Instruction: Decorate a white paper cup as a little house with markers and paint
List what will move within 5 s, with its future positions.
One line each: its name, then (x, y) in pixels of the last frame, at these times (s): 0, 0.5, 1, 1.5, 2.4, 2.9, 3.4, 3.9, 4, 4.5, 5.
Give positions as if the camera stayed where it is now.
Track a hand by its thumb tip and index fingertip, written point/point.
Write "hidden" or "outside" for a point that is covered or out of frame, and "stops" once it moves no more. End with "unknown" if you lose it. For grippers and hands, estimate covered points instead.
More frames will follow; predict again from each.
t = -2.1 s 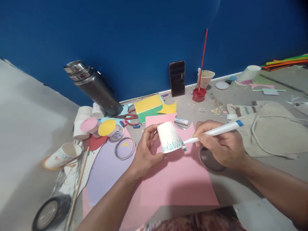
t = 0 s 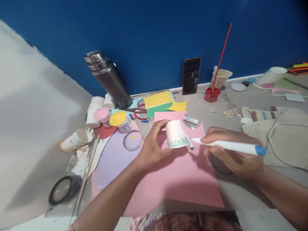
white marker with blue end: (228, 146) (220, 145) (219, 146) (226, 139) (226, 141) (230, 136) (230, 138) (227, 139) (226, 138) (235, 132) (229, 136)
right hand: (208, 146)/(202, 143) (200, 146)/(199, 146) (199, 148)/(198, 149) (205, 138)/(204, 145) (205, 140)/(203, 147) (212, 134)/(210, 142) (211, 136)/(209, 144) (208, 137)/(208, 145) (207, 138)/(207, 145) (217, 128)/(215, 139) (211, 134)/(211, 144)

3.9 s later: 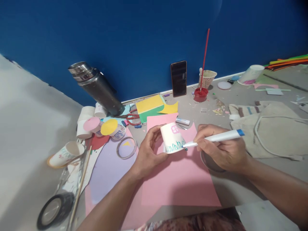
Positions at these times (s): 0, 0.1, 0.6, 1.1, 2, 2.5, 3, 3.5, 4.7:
white paper cup with house drawing: (172, 138) (172, 138) (171, 137) (171, 137) (170, 136) (170, 136) (173, 137) (151, 129) (157, 141)
white marker with blue end: (213, 139) (212, 138) (220, 132) (216, 136) (224, 131) (219, 133) (226, 127) (189, 145) (223, 107)
left hand: (174, 153)/(165, 128) (174, 154)/(165, 128) (174, 153)/(163, 128) (174, 153)/(163, 128) (173, 152)/(161, 127) (175, 153)/(162, 127) (173, 153)/(163, 127) (156, 135)/(147, 121) (184, 115)/(181, 109)
right hand: (196, 139)/(196, 146) (195, 139)/(195, 147) (203, 129)/(203, 140) (198, 136)/(199, 145) (204, 131)/(204, 140) (199, 135)/(199, 143) (203, 128)/(199, 128) (183, 144)/(177, 141) (205, 105)/(201, 105)

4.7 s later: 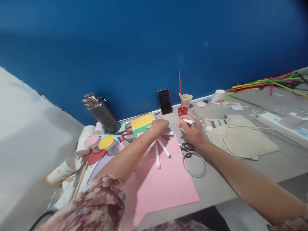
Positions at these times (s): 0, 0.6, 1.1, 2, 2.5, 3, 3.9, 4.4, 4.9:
white paper cup with house drawing: (148, 149) (148, 149) (148, 149) (148, 149) (138, 147) (139, 158) (150, 151) (150, 149) (140, 141)
white marker with blue end: (188, 121) (187, 120) (183, 122) (166, 152) (158, 182) (153, 183) stops
teal marker cap: hidden (166, 123) (168, 128) (155, 160) (147, 171) stops
left hand: (170, 130)/(168, 124) (164, 127)/(166, 125) (167, 132)/(172, 132) (155, 161)/(160, 160) (141, 146)/(140, 135) (141, 153)/(146, 145) (155, 162)/(151, 136) (152, 159)/(152, 140) (144, 151)/(136, 135)
right hand: (180, 120)/(179, 120) (182, 116)/(183, 122) (178, 120)/(180, 125) (160, 155)/(162, 159) (163, 180)/(154, 184) (160, 162)/(150, 137) (161, 157)/(152, 135) (162, 154)/(152, 138) (165, 146)/(161, 140)

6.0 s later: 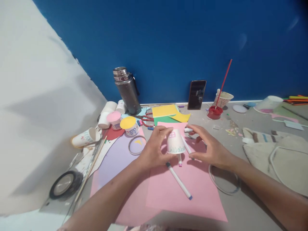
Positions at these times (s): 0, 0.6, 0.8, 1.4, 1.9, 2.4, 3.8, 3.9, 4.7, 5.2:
white paper cup with house drawing: (176, 142) (185, 144) (183, 149) (185, 147) (184, 148) (185, 147) (184, 142) (184, 143) (187, 145) (176, 138)
left hand: (179, 156)/(175, 129) (186, 166)/(180, 131) (188, 172)/(182, 134) (183, 165)/(182, 134) (185, 167)/(180, 132) (184, 164)/(181, 134) (187, 160)/(178, 127) (188, 162)/(178, 126) (188, 163)/(182, 131) (174, 151)/(172, 128)
right hand: (187, 152)/(185, 126) (187, 160)/(182, 130) (186, 160)/(181, 132) (187, 162)/(182, 133) (188, 161)/(182, 133) (188, 161)/(183, 132) (190, 163)/(180, 129) (189, 165)/(179, 130) (195, 165)/(180, 130) (223, 95)/(223, 95)

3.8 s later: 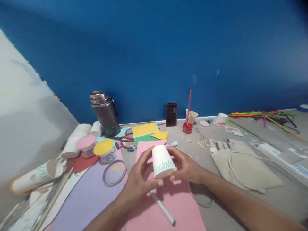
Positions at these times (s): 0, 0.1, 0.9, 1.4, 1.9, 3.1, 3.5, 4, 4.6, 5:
white paper cup with house drawing: (163, 161) (163, 162) (166, 163) (156, 158) stops
long red paintbrush: (189, 107) (189, 107) (189, 107) (189, 107) (199, 108) hidden (207, 124) (211, 121) (210, 122) (215, 120)
left hand: (166, 180)/(157, 147) (167, 181)/(157, 146) (167, 184)/(160, 150) (155, 172)/(152, 149) (156, 166)/(148, 148) (155, 165)/(149, 147) (154, 167)/(150, 148) (153, 165)/(149, 147) (155, 165)/(150, 147) (156, 165)/(149, 147)
right hand: (169, 182)/(159, 148) (168, 185)/(159, 150) (173, 184)/(160, 149) (190, 115)/(191, 115) (191, 113)/(193, 118) unknown

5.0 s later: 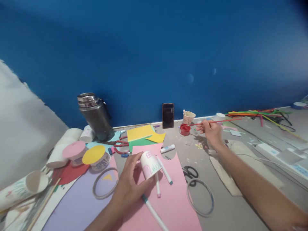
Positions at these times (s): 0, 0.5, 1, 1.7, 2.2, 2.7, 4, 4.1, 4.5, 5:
white paper cup with house drawing: (151, 165) (150, 165) (150, 164) (151, 169) (152, 169) stops
long red paintbrush: (213, 122) (215, 121) (202, 137) (193, 156) (192, 158) (193, 156) stops
left hand: (152, 174)/(145, 153) (150, 174)/(145, 154) (149, 178)/(145, 154) (156, 185)/(149, 156) (157, 186)/(149, 157) (159, 187)/(150, 157) stops
right hand: (203, 118)/(200, 125) (207, 116)/(204, 123) (193, 139)/(191, 140) (186, 156)/(183, 157) (186, 157)/(184, 160) (186, 155)/(183, 157) (187, 155)/(185, 156) (186, 155)/(184, 157) (185, 155)/(183, 159) (188, 154)/(187, 157)

